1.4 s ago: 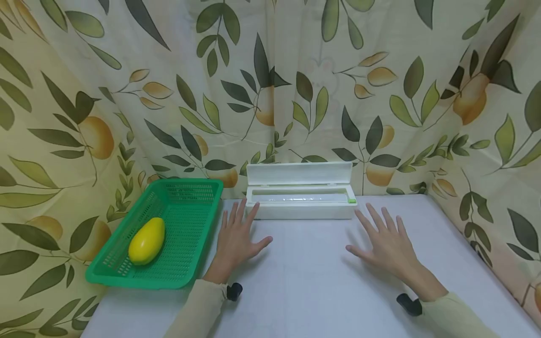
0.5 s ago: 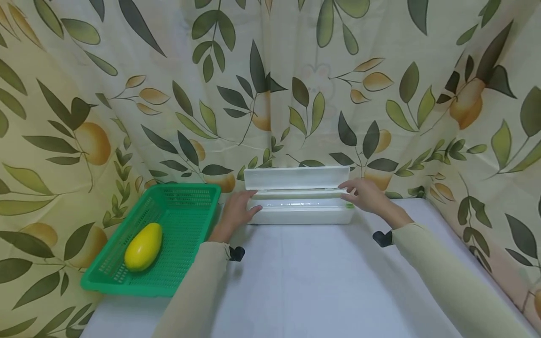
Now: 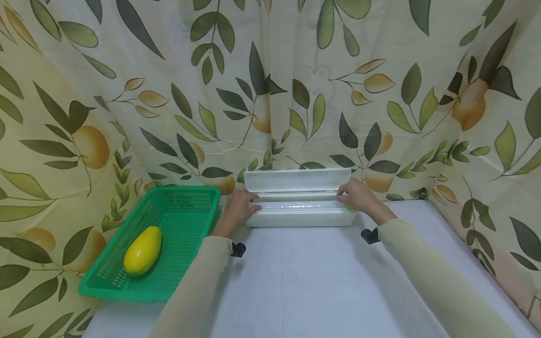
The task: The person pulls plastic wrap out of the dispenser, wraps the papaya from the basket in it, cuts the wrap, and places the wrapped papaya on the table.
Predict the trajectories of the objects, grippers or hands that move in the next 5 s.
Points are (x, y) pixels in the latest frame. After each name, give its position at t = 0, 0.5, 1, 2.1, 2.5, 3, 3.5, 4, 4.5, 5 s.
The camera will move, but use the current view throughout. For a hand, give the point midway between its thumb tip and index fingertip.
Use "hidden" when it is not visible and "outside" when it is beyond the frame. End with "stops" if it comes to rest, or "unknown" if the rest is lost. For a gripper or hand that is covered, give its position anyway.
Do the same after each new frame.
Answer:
clear plastic wrap sheet: (299, 207) (299, 206) (299, 206) (298, 206) (298, 206) (299, 205) (299, 202) (300, 198) (301, 193) (301, 190)
left hand: (270, 202) (270, 205) (267, 203) (265, 197) (266, 202) (265, 199) (262, 192) (260, 186) (258, 179) (256, 171)
right hand: (346, 198) (344, 200) (346, 199) (350, 194) (349, 197) (351, 195) (355, 188) (359, 183) (363, 175) (366, 166)

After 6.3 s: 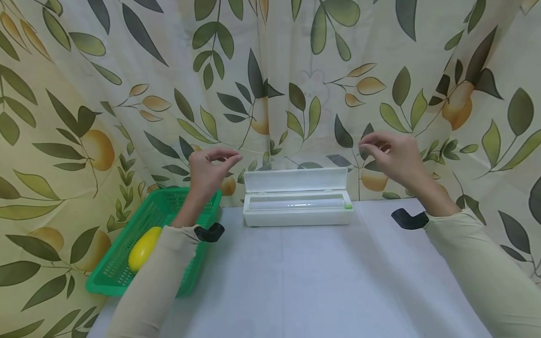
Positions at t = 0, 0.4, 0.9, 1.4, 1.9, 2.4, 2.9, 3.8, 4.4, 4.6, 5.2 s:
clear plastic wrap sheet: (298, 177) (299, 176) (300, 175) (301, 174) (302, 175) (304, 178) (306, 194) (301, 267) (302, 281) stops
left hand: (249, 154) (246, 151) (244, 149) (241, 149) (237, 151) (234, 155) (227, 187) (244, 316) outside (260, 337) (267, 330)
right hand: (370, 146) (375, 142) (379, 139) (386, 140) (394, 145) (403, 152) (415, 186) (390, 336) outside outside outside

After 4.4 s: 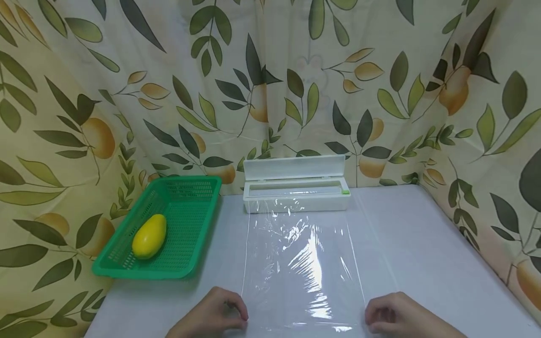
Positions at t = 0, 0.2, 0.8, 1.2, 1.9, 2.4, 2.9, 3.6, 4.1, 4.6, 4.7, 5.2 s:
yellow papaya: (150, 237) (150, 237) (150, 237) (150, 237) (150, 237) (150, 237) (150, 237) (153, 236) (154, 235) (154, 235) (156, 234) (172, 210)
left hand: (257, 323) (261, 317) (267, 310) (265, 309) (264, 308) (242, 263) (179, 212) (165, 228) unknown
right hand: (378, 326) (373, 320) (368, 317) (367, 315) (366, 313) (366, 312) (367, 311) (366, 308) stops

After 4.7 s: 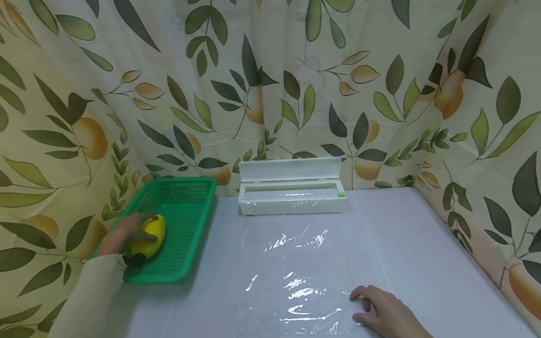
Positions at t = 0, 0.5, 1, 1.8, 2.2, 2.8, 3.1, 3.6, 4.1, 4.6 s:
yellow papaya: (148, 237) (165, 213) (178, 189) (270, 214) (291, 239) (293, 251) stops
left hand: (166, 228) (174, 207) (185, 189) (281, 216) (302, 241) (303, 254) (304, 253) (302, 251) (290, 252) (258, 304)

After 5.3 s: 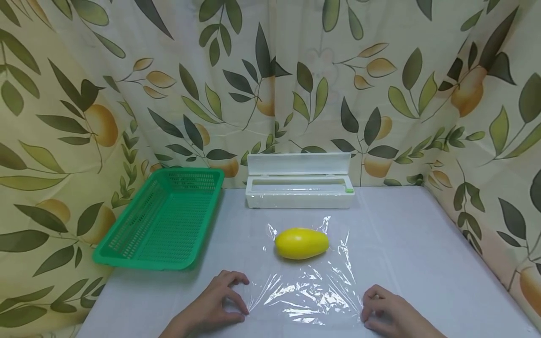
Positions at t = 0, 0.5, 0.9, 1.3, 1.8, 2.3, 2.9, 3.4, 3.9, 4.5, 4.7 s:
clear plastic wrap sheet: (302, 263) (303, 255) (302, 241) stops
left hand: (256, 316) (254, 286) (260, 242) (265, 220) (266, 211) (264, 220) (263, 228) (264, 227) (265, 222) (300, 236) (303, 239)
right hand: (373, 324) (374, 295) (370, 256) (362, 233) (357, 226) (354, 230) (351, 237) (351, 235) (356, 225) (326, 233) (320, 239)

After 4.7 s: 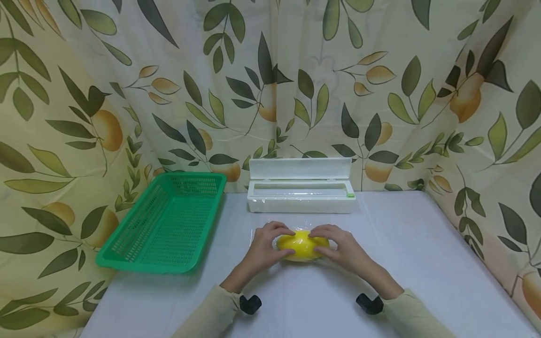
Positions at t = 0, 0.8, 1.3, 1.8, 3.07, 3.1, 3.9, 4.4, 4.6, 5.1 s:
yellow papaya: (303, 246) (302, 235) (302, 233) (301, 229) (303, 219) stops
clear plastic wrap sheet: (303, 243) (302, 233) (302, 230) (301, 225) (303, 217) (303, 217) (303, 214) (304, 214) stops
left hand: (304, 243) (300, 226) (299, 223) (303, 227) (305, 219) (304, 218) (306, 214) stops
right hand: (321, 243) (318, 229) (317, 227) (317, 228) (317, 219) (318, 219) (318, 215) (328, 210) (340, 203) (357, 194)

